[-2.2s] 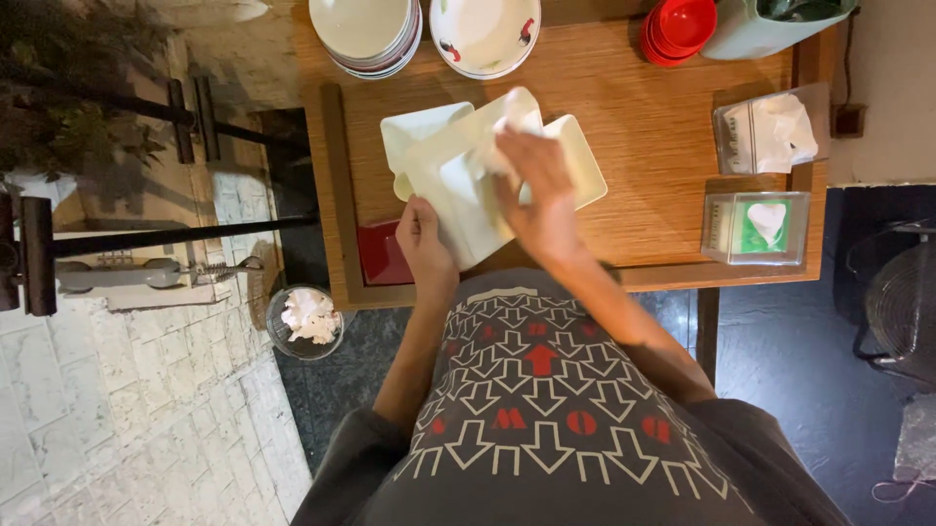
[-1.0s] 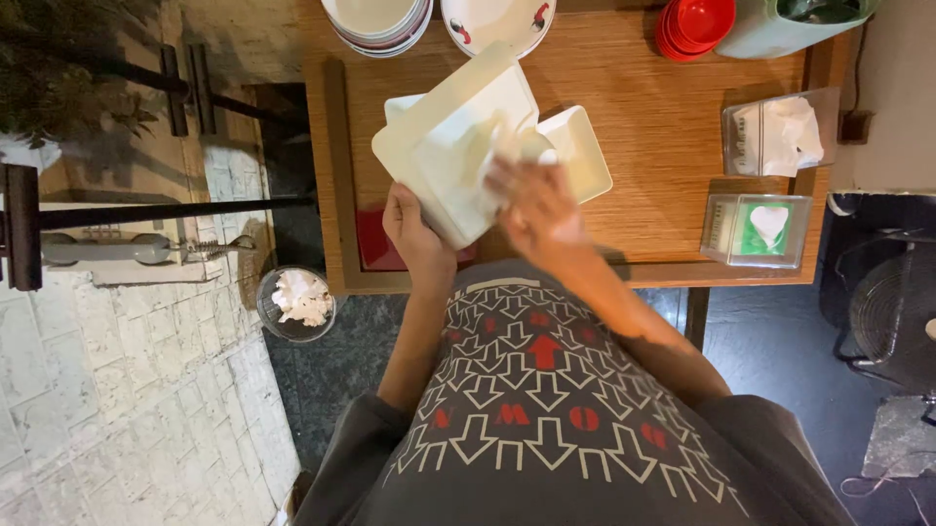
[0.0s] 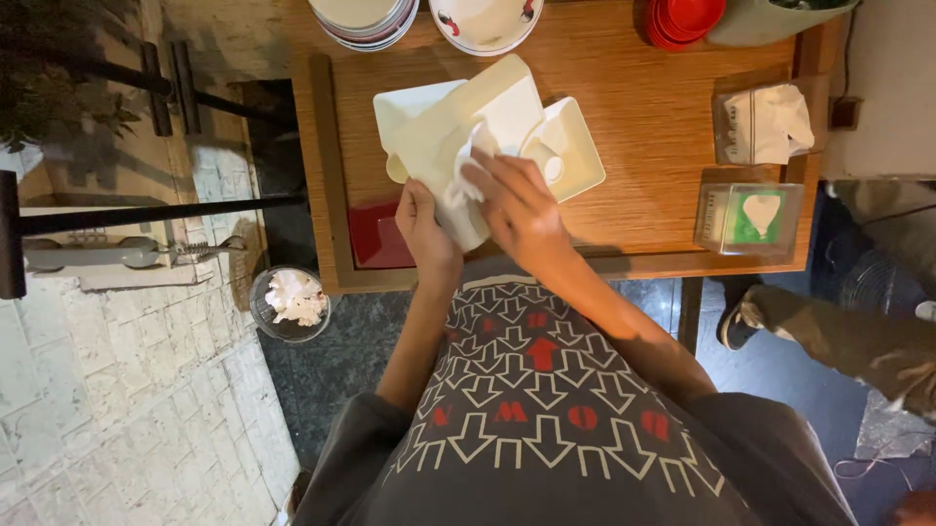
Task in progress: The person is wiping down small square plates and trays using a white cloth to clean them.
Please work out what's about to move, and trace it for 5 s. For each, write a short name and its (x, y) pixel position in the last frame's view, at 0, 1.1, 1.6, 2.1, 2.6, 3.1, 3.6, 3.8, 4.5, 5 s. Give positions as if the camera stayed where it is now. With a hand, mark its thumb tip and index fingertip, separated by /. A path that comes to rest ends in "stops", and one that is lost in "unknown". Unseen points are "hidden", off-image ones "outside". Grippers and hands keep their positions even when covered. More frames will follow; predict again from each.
cream square plate with sauce cup: (459, 143) (455, 148) (441, 154) (441, 147) (387, 209) (375, 328) (382, 334) (375, 337) (329, 311) (393, 338)
crumpled white cloth: (472, 162) (518, 157) (503, 182) (520, 144) (453, 189) (423, 293) (425, 304) (429, 306) (391, 319) (459, 338)
left hand: (413, 178)/(436, 165) (389, 173)/(422, 171) (377, 176)/(407, 193) (376, 192)/(407, 186) (328, 256)/(361, 242) (344, 388)/(360, 362) (367, 404)/(369, 373) (343, 395)/(357, 362) (269, 350)/(310, 340) (351, 360)/(371, 336)
right hand: (486, 188)/(463, 171) (516, 173)/(524, 154) (516, 206)/(506, 191) (506, 157)/(538, 156) (464, 211)/(451, 171) (443, 296)/(410, 290) (432, 302)/(412, 297) (437, 306)/(415, 300) (393, 328)/(386, 308) (461, 346)/(454, 326)

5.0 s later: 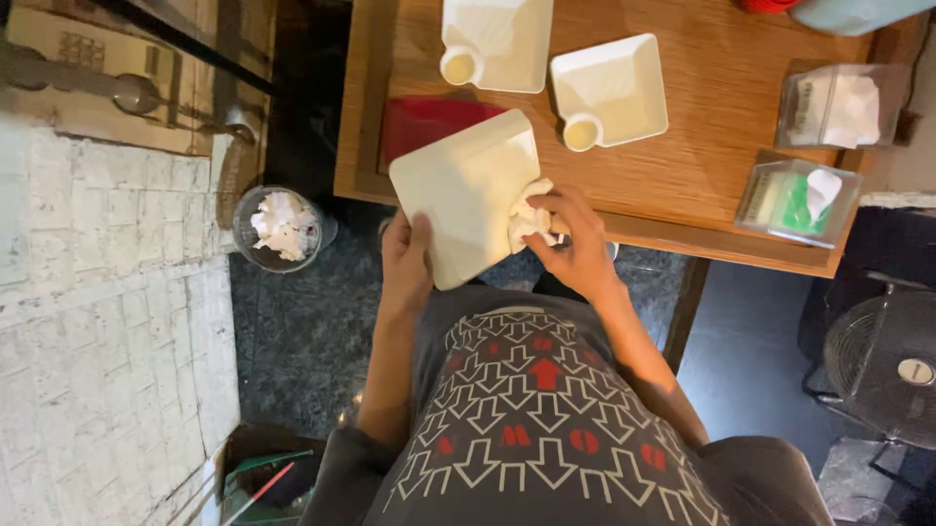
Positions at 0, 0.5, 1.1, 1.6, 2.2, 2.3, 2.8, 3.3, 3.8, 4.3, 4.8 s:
cream square plate with sauce cup: (467, 196) (499, 219) (491, 234) (494, 240) (495, 244) (487, 240) (495, 242) (493, 236) (498, 240) (498, 238) (490, 231)
crumpled white cloth: (531, 216) (555, 249) (545, 276) (551, 264) (555, 264) (544, 275) (546, 284) (550, 286) (562, 267) (568, 271) (547, 266)
left hand: (419, 208)/(440, 192) (446, 239)/(469, 218) (434, 241)/(446, 213) (441, 246)/(451, 220) (441, 246)/(456, 223) (433, 242)/(447, 222) (442, 238)/(460, 219) (437, 242)/(449, 223) (440, 244)/(461, 228) (437, 247)/(458, 235) (440, 240)/(451, 215)
right hand: (529, 228)/(532, 198) (548, 260)/(558, 241) (546, 288)/(549, 281) (547, 278)/(556, 254) (548, 278)/(556, 258) (546, 290)/(539, 277) (543, 294)/(543, 280) (544, 289)/(545, 275) (554, 283)/(561, 257) (558, 283)/(566, 256) (550, 283)/(540, 267)

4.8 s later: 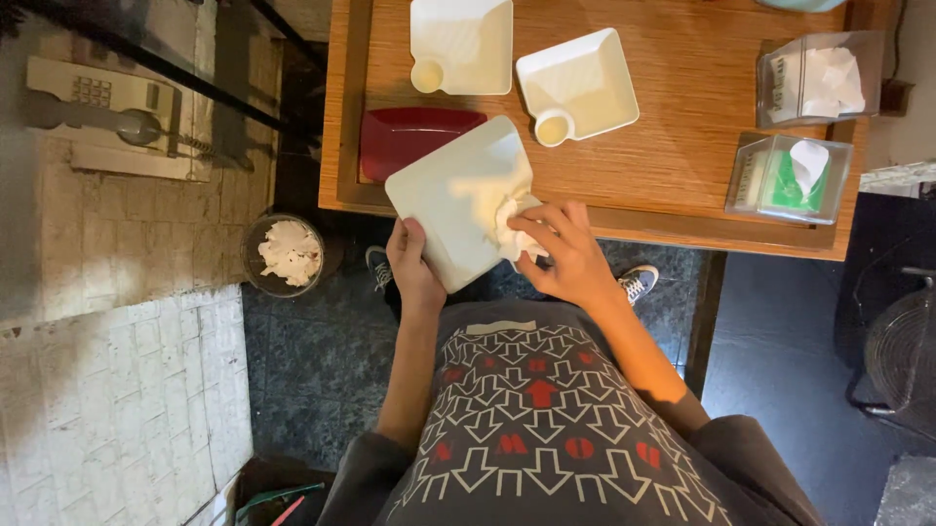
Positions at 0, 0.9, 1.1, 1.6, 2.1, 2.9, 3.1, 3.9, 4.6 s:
cream square plate with sauce cup: (461, 202) (428, 162) (431, 155) (504, 128) (461, 186) (457, 215) (465, 194) (471, 149) (468, 117)
crumpled white cloth: (518, 229) (426, 208) (428, 200) (527, 159) (483, 195) (475, 216) (476, 179) (491, 151) (473, 97)
left hand: (410, 211)/(424, 192) (390, 180)/(406, 160) (393, 175)/(408, 157) (471, 161)/(485, 149) (445, 231)/(472, 226) (451, 265)/(468, 249) (458, 244)/(477, 230) (458, 192)/(493, 205) (450, 150)/(491, 158)
right hand: (524, 247)/(510, 229) (439, 232)/(432, 216) (436, 231)/(431, 210) (539, 181)/(532, 159) (505, 212)/(493, 197) (491, 224)/(467, 203) (485, 191)/(472, 168) (492, 161)/(488, 134) (473, 109)/(466, 78)

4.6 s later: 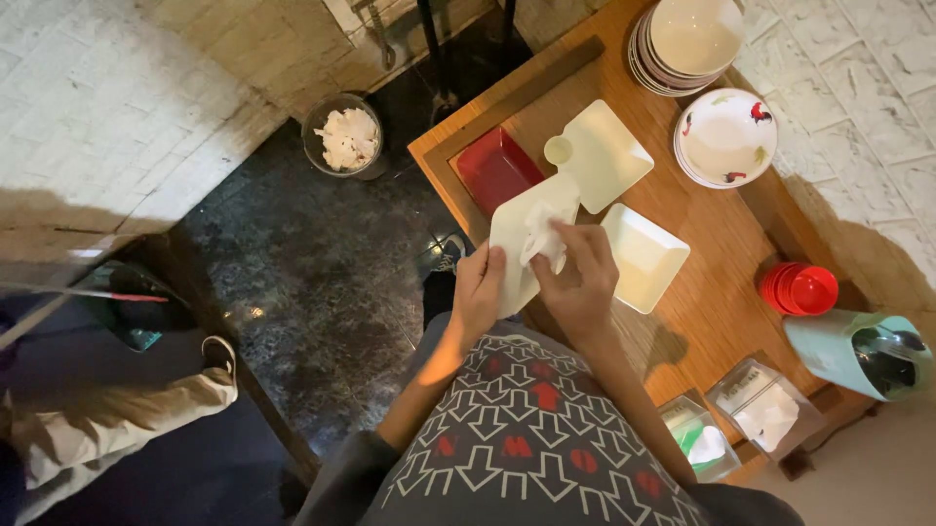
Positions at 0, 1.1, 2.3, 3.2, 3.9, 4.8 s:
cream square plate with sauce cup: (529, 237) (636, 174) (711, 183) (715, 173) (684, 177) (668, 209)
crumpled white cloth: (544, 238) (639, 200) (706, 256) (749, 233) (798, 247) (831, 251)
left hand: (494, 244)/(512, 275) (589, 207)/(586, 228) (660, 140)/(674, 148) (654, 138)/(671, 157) (612, 139)/(618, 167) (629, 151)/(607, 182)
right hand: (535, 243)/(553, 224) (632, 223)/(644, 204) (677, 268)/(697, 264) (727, 242)/(758, 241) (779, 258)/(783, 263) (824, 270)/(857, 251)

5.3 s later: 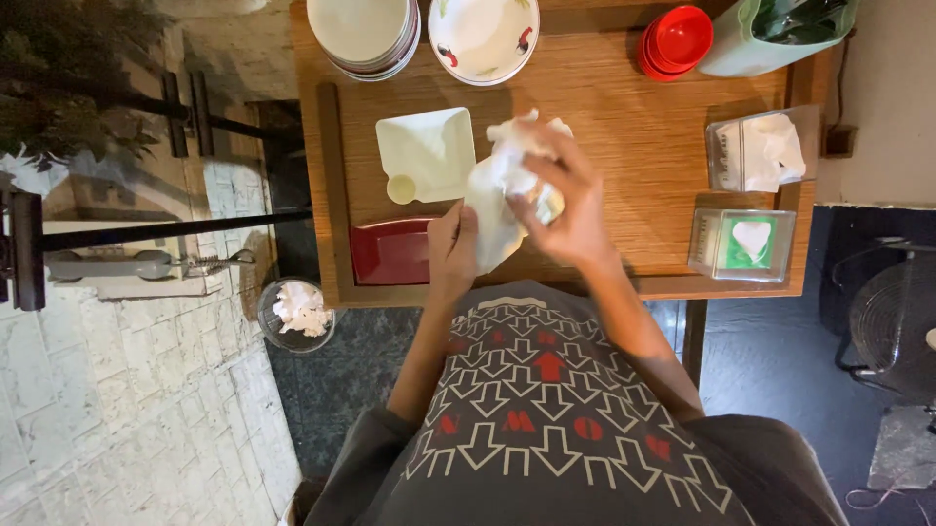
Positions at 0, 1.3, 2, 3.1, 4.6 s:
cream square plate with sauce cup: (497, 207) (516, 181) (496, 170) (477, 181) (461, 170)
crumpled white cloth: (519, 153) (541, 163) (511, 202) (584, 232) (486, 127)
left hand: (461, 206)/(487, 234) (474, 205)/(496, 219) (460, 193)/(483, 218) (515, 212)/(515, 213) (400, 174)/(382, 192)
right hand: (513, 191)/(516, 165) (531, 202)/(552, 185) (501, 227)/(502, 209) (588, 240)/(578, 222) (474, 142)/(470, 146)

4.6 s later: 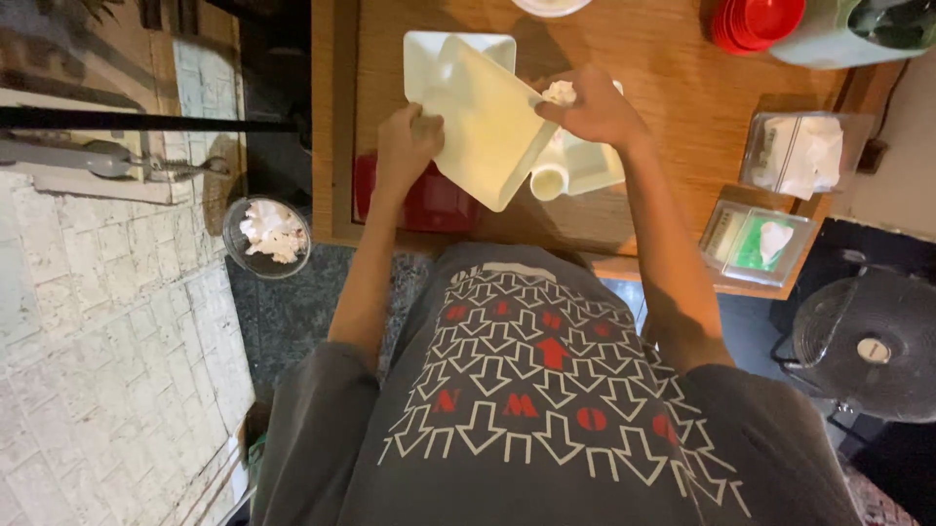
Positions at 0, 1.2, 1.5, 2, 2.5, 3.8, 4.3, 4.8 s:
cream square plate with sauce cup: (487, 121) (458, 91) (451, 77) stops
cream square plate with sauce cup: (582, 149) (582, 149) (575, 138) (577, 145) (564, 172) (626, 234) (622, 268) (615, 268)
crumpled white cloth: (560, 94) (535, 131) (625, 144) (639, 162) (651, 182) (610, 293) (626, 338) (644, 331)
left hand: (441, 122)/(417, 138) (416, 119)/(398, 106) (503, 167)/(504, 169) (549, 182)/(534, 192) (528, 177)/(535, 160) (556, 285)/(573, 244) (579, 359)/(585, 297) (571, 339)/(568, 293)
right hand: (543, 108)/(535, 111) (534, 136)/(536, 124) (623, 151)/(630, 137) (640, 172)/(643, 150) (630, 184)/(664, 164) (603, 316)/(602, 316) (627, 340)/(622, 341) (635, 330)/(630, 329)

